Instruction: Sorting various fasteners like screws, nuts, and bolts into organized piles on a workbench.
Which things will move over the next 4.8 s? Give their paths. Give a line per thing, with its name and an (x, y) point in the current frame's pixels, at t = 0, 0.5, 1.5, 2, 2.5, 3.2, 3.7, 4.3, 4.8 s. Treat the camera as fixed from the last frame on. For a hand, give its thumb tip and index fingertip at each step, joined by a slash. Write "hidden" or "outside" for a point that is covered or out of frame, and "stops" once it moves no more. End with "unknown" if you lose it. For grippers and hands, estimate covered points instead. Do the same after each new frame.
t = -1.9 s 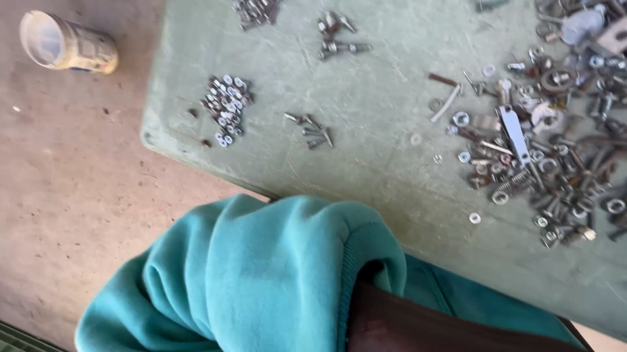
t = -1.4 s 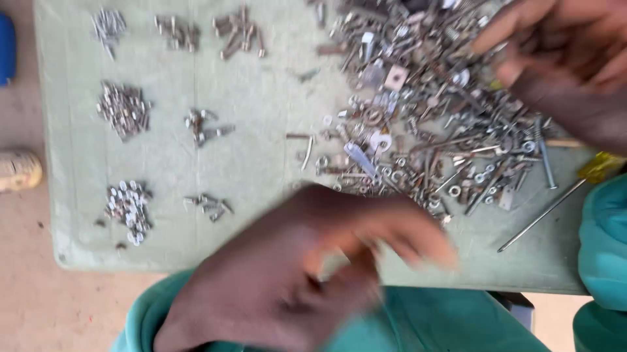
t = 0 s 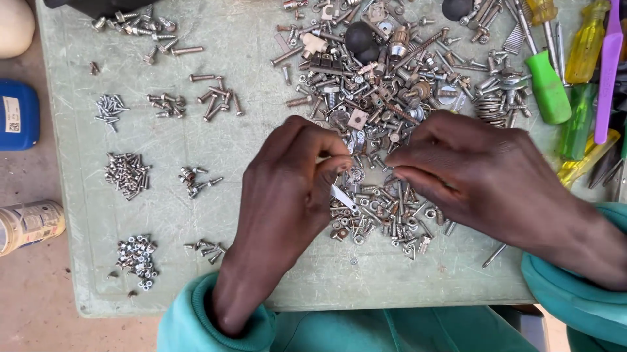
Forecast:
few small silver screws: hidden hidden (341, 198) hidden hidden hidden (207, 237) stops
left hand: (339, 155)/(339, 160) (326, 168)/(328, 165) (293, 167)/(349, 154) (163, 299)/(155, 260) (117, 324)/(176, 234) (200, 295)/(212, 241) (337, 227)/(342, 212) (336, 220)/(332, 203) (282, 212)/(303, 176)
right hand: (400, 176)/(389, 162) (420, 172)/(420, 169) (468, 219)/(395, 127) unknown

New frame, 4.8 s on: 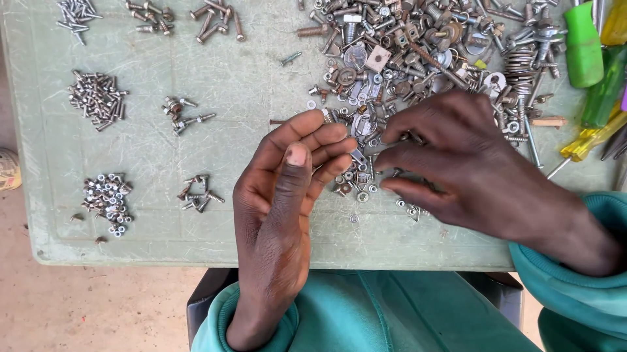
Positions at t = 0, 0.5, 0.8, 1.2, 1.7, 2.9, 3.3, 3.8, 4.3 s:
flat tapered metal strip: (358, 156) (358, 156) (358, 156) (358, 156) (358, 156) (358, 146) (368, 138) (382, 125) (382, 125)
small white plastic piece: hidden hidden hidden hidden hidden (279, 141) (291, 126) (284, 120) (278, 114)
left hand: (297, 153)/(319, 120) (317, 151)/(366, 129) (262, 191)/(271, 162) (161, 239)/(168, 177) (204, 245)/(195, 169) (269, 151)/(271, 138) (279, 131)/(281, 107) (326, 160)/(349, 128) (371, 133)/(363, 117)
right hand: (383, 182)/(386, 164) (395, 177)/(400, 133) (446, 129)/(447, 100) (402, 170)/(397, 162) (394, 170)/(386, 163) (359, 127)/(347, 107) (364, 140)/(360, 129) (435, 84)/(416, 82) (400, 133)/(388, 113)

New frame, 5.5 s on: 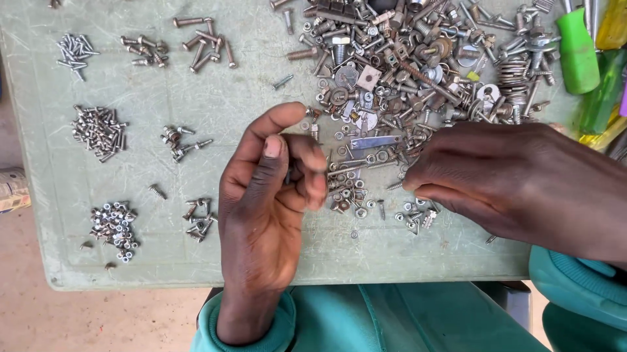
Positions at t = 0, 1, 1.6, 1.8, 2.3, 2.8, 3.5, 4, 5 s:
short steel screw: (158, 192) (158, 192) (158, 192) (158, 192) (158, 192) (158, 192) (158, 192) (158, 192) (183, 195)
handful of short bolts: (292, 174) hidden hidden hidden (308, 191) (360, 197) hidden hidden hidden
thin dark screw: hidden (464, 143) (478, 137) (463, 166) hidden hidden hidden hidden hidden
left hand: (277, 144)/(300, 115) (288, 156)/(314, 160) (306, 163)/(333, 170) (293, 164)/(321, 170) (243, 156)/(330, 136) (300, 154)/(361, 141) (82, 265)/(141, 311) (57, 292)/(103, 306) (170, 201)/(163, 209)
right hand: (421, 204)/(410, 187) (450, 182)/(428, 159) (459, 171)/(445, 173) (442, 195)/(424, 200) (402, 206)/(387, 183) (421, 284)/(325, 187) (354, 201)/(324, 175) (313, 206)/(307, 196) (395, 178)/(382, 167)

